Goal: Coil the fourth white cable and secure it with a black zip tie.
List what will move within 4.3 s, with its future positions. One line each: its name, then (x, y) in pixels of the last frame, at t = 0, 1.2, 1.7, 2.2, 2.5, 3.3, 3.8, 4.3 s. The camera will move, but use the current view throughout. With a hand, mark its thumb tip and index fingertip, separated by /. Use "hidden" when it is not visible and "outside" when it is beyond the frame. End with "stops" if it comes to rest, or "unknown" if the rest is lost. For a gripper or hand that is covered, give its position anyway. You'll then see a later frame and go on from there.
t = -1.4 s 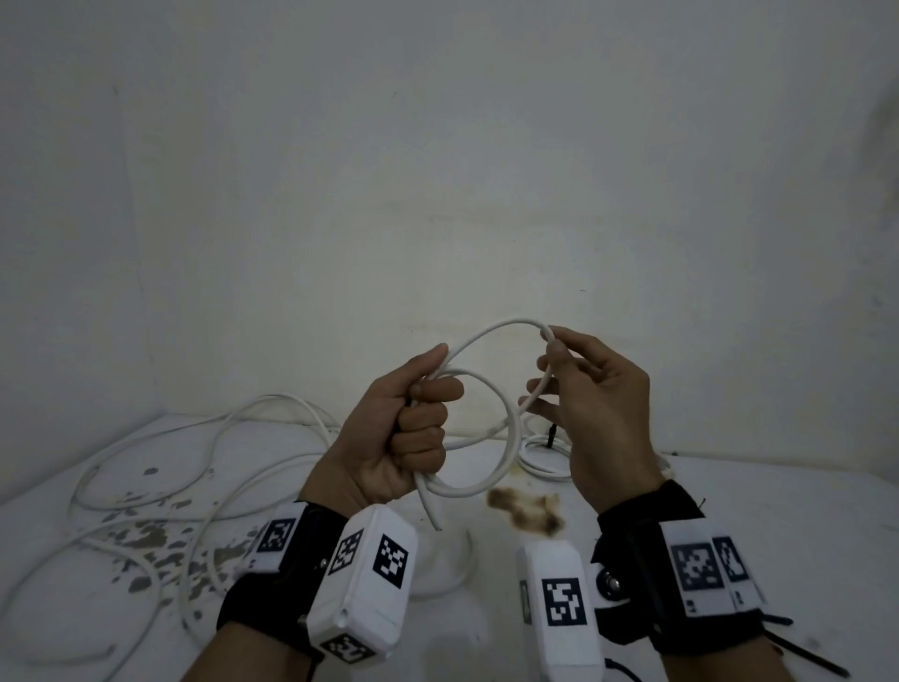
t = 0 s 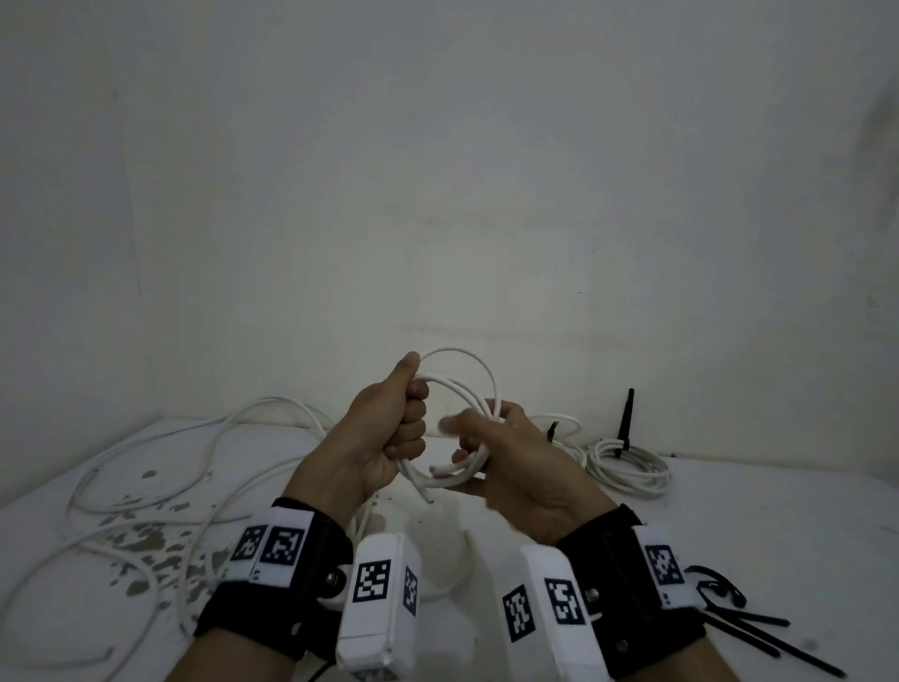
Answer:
white cable: (452, 426) (378, 402) (421, 398) (428, 404) (420, 399) (445, 394) (457, 398) (424, 401)
left hand: (417, 351)/(414, 392) (327, 360)/(323, 384) (385, 347)/(408, 374) (389, 343)/(394, 373) (392, 340)/(400, 371) (421, 349)/(433, 379) (435, 354)/(452, 383) (390, 348)/(398, 366)
right hand: (442, 435)/(464, 416) (431, 472)/(410, 431) (412, 417)/(433, 409) (414, 436)/(418, 422) (423, 414)/(426, 418) (431, 409)/(429, 429) (433, 405)/(435, 410) (421, 461)/(426, 441)

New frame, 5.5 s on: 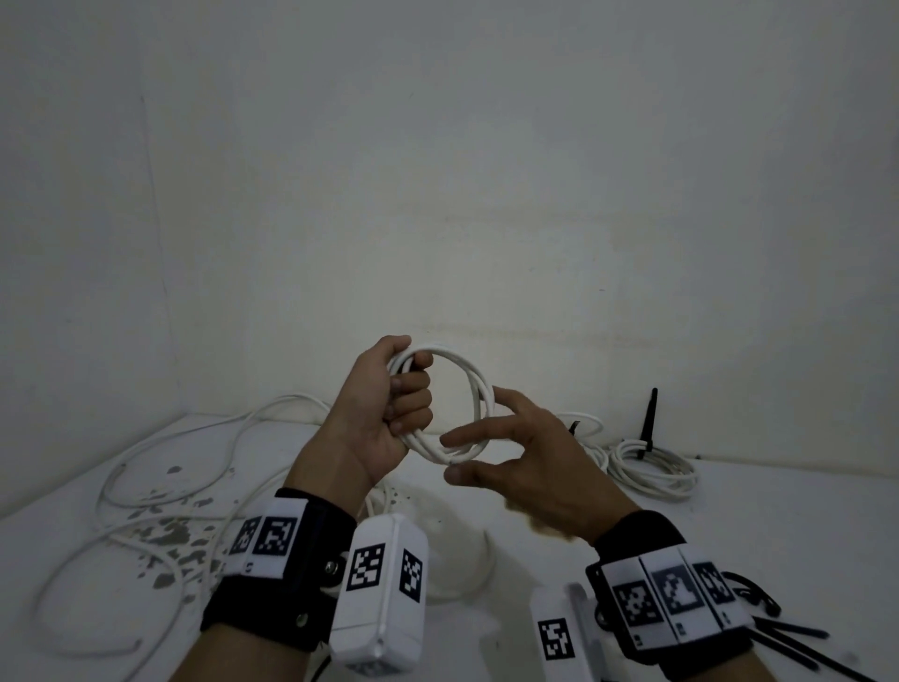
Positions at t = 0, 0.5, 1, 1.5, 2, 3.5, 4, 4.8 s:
white cable: (442, 404) (446, 414) (444, 415) (454, 421) (474, 477) (504, 461) (498, 452) (506, 462)
left hand: (410, 341)/(420, 363) (420, 350)/(428, 374) (414, 350)/(437, 376) (423, 357)/(441, 392) (441, 346)/(481, 429) (501, 388)/(498, 431) (482, 378)/(489, 417) (491, 369)/(495, 411)
right hand: (444, 484)/(441, 444) (436, 490)/(446, 459) (431, 473)/(442, 465) (432, 484)/(446, 466) (470, 398)/(461, 420) (529, 390)/(538, 413) (525, 391)/(531, 406) (527, 389)/(536, 421)

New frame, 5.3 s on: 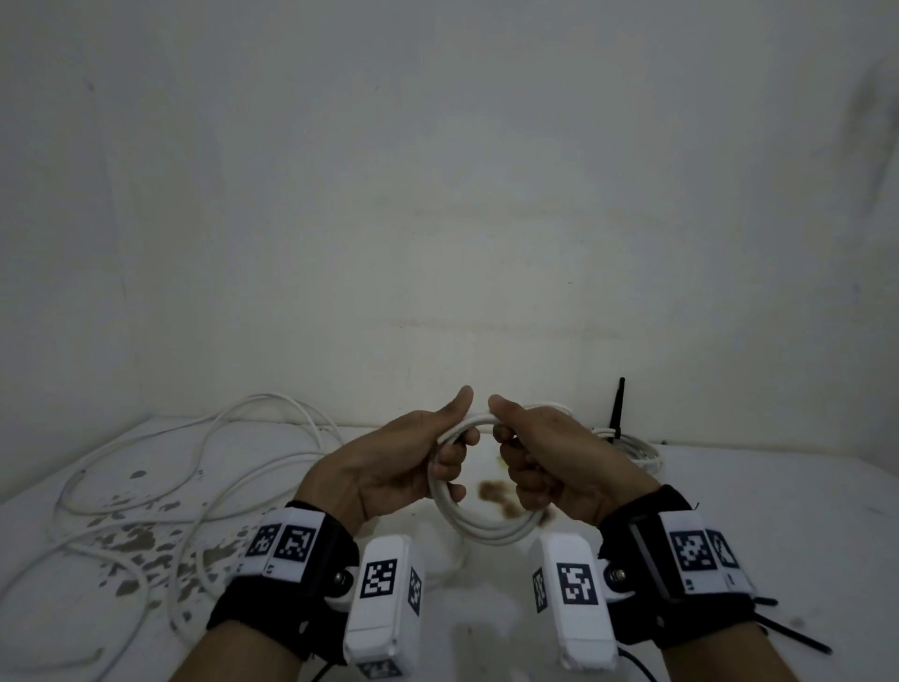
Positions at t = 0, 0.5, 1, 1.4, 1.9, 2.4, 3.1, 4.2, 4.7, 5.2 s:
white cable: (487, 481) (509, 482) (567, 504) (607, 502) (605, 514) (627, 530) (594, 504) (561, 492) (558, 487) (552, 482)
black zip tie: hidden hidden hidden hidden (699, 571) (706, 523) (666, 505) (586, 453) (550, 429) (560, 434)
left hand: (474, 389)/(483, 439) (504, 409)/(490, 436) (556, 428)/(560, 467) (586, 432)/(610, 465) (587, 443)/(608, 477) (604, 453)/(632, 493) (577, 438)/(601, 473) (548, 427)/(549, 451) (548, 425)/(544, 436) (549, 413)/(550, 425)
right hand: (490, 393)/(508, 436) (524, 391)/(506, 445) (667, 457)/(674, 508) (668, 521)/(689, 525) (715, 553)/(711, 550) (755, 515)/(760, 519) (692, 468)/(665, 463) (582, 462)/(561, 461) (575, 449)/(563, 414) (586, 413)/(586, 381)

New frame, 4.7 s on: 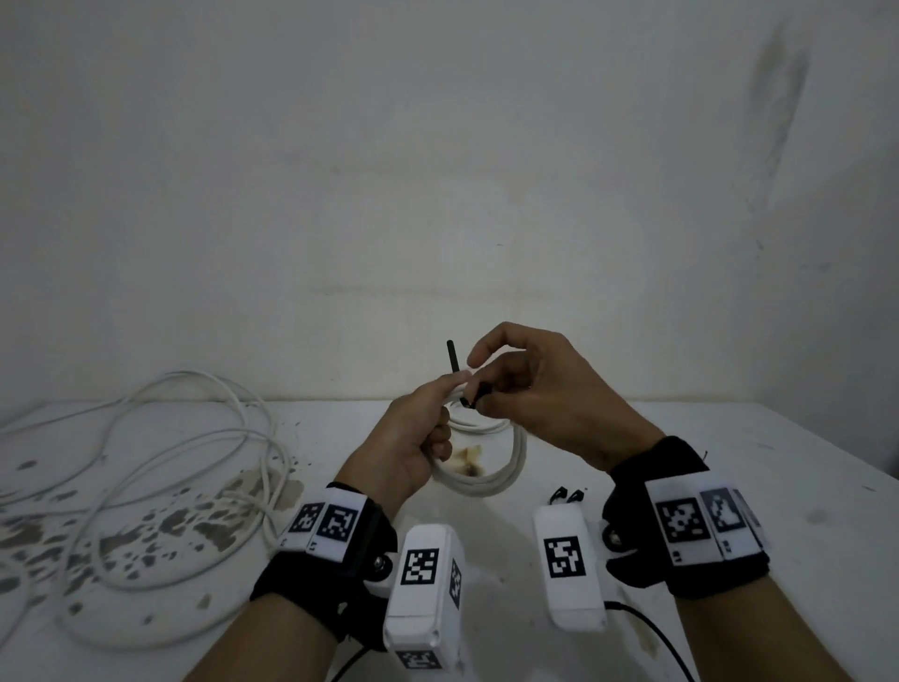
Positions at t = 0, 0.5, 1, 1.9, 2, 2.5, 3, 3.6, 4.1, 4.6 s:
white cable: (478, 444) (470, 440) (466, 433) (450, 424) (453, 423) (457, 423) (477, 411) (446, 423) (492, 460) (441, 450)
black zip tie: (462, 387) (475, 392) (493, 389) (473, 390) (483, 381) (477, 389) (505, 352) (509, 370) (511, 385) (490, 374)
left hand: (468, 384)/(464, 395) (468, 373)/(469, 385) (483, 368)/(487, 361) (468, 363)/(480, 358) (472, 360)/(486, 359) (478, 362)/(492, 359) (465, 350)/(482, 351) (449, 356)/(465, 397) (492, 395)/(510, 405) (434, 392)/(428, 424)
right hand: (486, 405)/(474, 371) (496, 368)/(494, 336) (512, 364)/(513, 348) (489, 360)/(484, 359) (487, 351)/(482, 352) (490, 354)/(487, 360) (530, 313)/(528, 327) (453, 366)/(452, 380) (538, 311)/(538, 328) (434, 388)/(433, 389)

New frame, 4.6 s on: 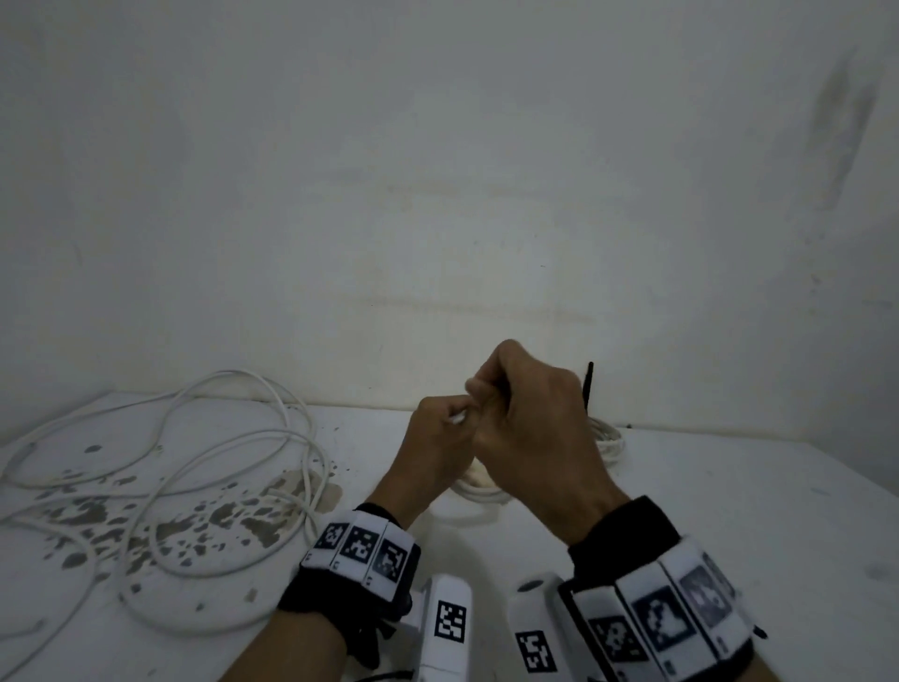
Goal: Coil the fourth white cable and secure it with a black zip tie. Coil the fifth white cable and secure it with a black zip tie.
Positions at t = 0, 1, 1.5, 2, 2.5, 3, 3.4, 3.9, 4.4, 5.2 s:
white cable: (482, 467) (496, 432) (523, 393) (519, 396) (512, 415) stops
black zip tie: (537, 395) (502, 376) (530, 340) (528, 357) (515, 378) (516, 388) (518, 382) (521, 377) stops
white cable: (222, 523) (222, 523) (222, 523) (222, 523) (222, 523) (222, 523) (222, 523) (222, 523) (222, 523) (292, 526)
left hand: (477, 408)/(471, 440) (459, 380)/(480, 396) (491, 375)/(503, 388) (487, 381)/(490, 394) (490, 412)/(482, 420) (491, 414)/(479, 428) (492, 405)/(486, 425) (475, 389)/(471, 402) (344, 415)/(338, 424) (170, 507)/(183, 488)
right hand: (484, 406)/(486, 407) (529, 431)/(528, 421) (557, 389)/(562, 381) (542, 401)/(544, 402) (542, 410)/(542, 415) (523, 421)/(539, 424) (540, 423)/(544, 424) (538, 404)/(539, 413) (401, 471)/(410, 479) (286, 497)/(293, 491)

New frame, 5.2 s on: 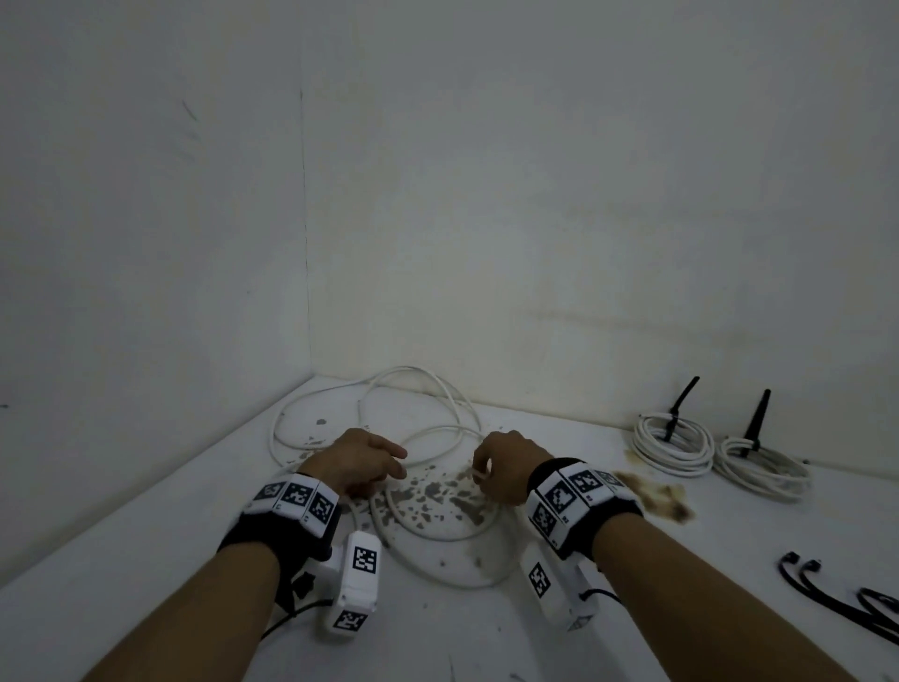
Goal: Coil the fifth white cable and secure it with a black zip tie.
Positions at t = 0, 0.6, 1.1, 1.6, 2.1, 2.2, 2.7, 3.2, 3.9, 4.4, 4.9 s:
white cable: (442, 506) (473, 405) (493, 374) (583, 401) (606, 397) (600, 399) (605, 407) (591, 349) (544, 421) (585, 398) (567, 383)
left hand: (400, 479)/(405, 465) (387, 448)/(385, 454) (513, 271)/(527, 281) (600, 443)/(534, 413) (544, 406)/(543, 426) (528, 390)/(536, 401) (654, 425)/(643, 447) (566, 338)/(574, 364) (579, 366)/(603, 374) (621, 377)/(613, 410) (556, 326)/(545, 372)
right hand: (485, 485)/(485, 480) (583, 275)/(583, 275) (552, 378)/(548, 394) (677, 370)/(656, 388) (762, 393)/(741, 407) (750, 417)/(738, 418) (656, 402)/(642, 386) (705, 377)/(684, 407) (610, 443)/(600, 446) (659, 402)/(678, 424) (661, 379)/(642, 397)

